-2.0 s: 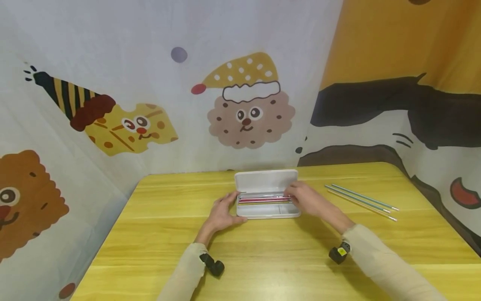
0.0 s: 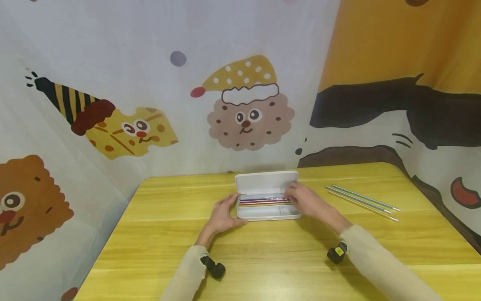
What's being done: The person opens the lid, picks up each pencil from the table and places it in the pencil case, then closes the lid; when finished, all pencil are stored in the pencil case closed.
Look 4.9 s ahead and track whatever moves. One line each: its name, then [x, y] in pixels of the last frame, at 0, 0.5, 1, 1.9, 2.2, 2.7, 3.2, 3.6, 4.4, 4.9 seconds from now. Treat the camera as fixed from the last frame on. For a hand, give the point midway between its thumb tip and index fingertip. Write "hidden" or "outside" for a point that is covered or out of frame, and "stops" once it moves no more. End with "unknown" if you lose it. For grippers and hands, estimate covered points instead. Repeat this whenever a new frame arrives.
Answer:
pale yellow pencil: [363, 207] [363, 207] [363, 207] [362, 206] [362, 206] [362, 206] [361, 206] [354, 203] [337, 199] [322, 197]
right hand: [290, 200] [330, 201] [372, 211] [383, 217] [385, 218] [385, 217] [384, 214] [378, 212] [362, 207] [347, 204]

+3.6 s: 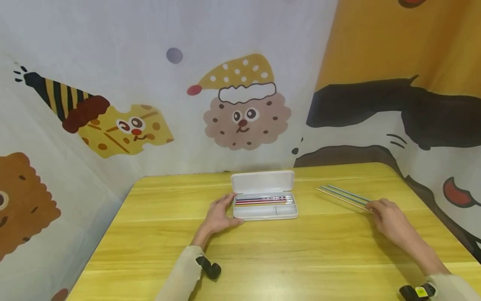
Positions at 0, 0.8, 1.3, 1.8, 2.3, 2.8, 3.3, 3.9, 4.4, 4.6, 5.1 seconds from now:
pale yellow pencil: [349, 202] [333, 198] [318, 197] [300, 196] [288, 198] [280, 197] [273, 196] [266, 197] stops
right hand: [372, 211] [358, 206] [343, 204] [324, 202] [312, 200] [306, 198] [300, 196] [293, 197] [287, 198] [285, 198] [283, 198]

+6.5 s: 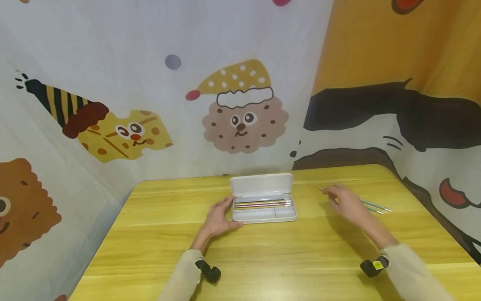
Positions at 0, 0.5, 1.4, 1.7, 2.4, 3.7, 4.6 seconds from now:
blue pencil: [351, 201] [351, 201] [351, 200] [351, 201] [350, 201] [337, 201] [312, 198]
right hand: [328, 197] [364, 206] [368, 210] [369, 210] [369, 211] [358, 208] [338, 204]

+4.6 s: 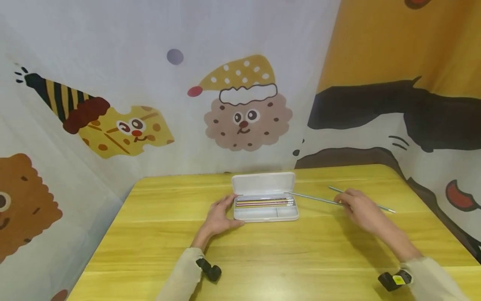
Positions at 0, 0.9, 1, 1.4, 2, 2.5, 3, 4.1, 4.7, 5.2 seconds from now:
blue pencil: [315, 198] [297, 198] [295, 198] [286, 197] [276, 196] [268, 198] stops
right hand: [341, 204] [321, 201] [319, 201] [311, 198] [301, 198] [295, 198] [290, 198] [283, 198] [282, 198] [305, 194]

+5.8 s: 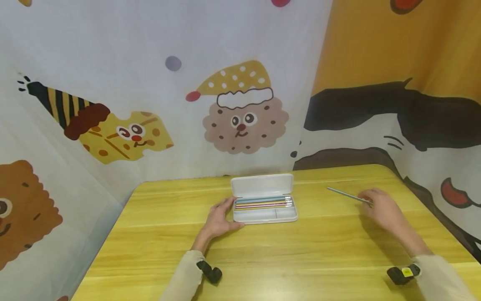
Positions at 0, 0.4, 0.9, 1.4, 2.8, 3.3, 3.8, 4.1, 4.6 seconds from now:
blue pencil: [359, 199] [359, 199] [357, 198] [355, 197] [346, 195] [340, 193] [331, 194] [324, 194] [313, 196]
right hand: [363, 201] [378, 205] [378, 205] [378, 206] [369, 202] [363, 201] [354, 201] [348, 200] [337, 200]

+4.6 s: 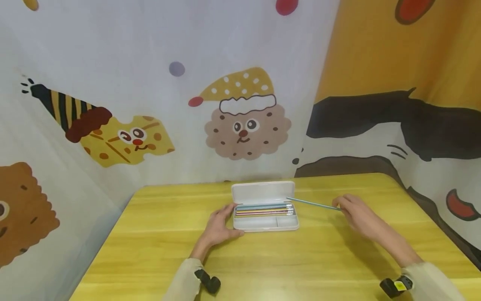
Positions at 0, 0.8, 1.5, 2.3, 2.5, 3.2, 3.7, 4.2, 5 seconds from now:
blue pencil: [315, 204] [300, 202] [286, 203] [272, 204] [269, 205] [265, 206] stops
right hand: [339, 209] [324, 207] [309, 205] [299, 206] [297, 207] [290, 207] [287, 206] stops

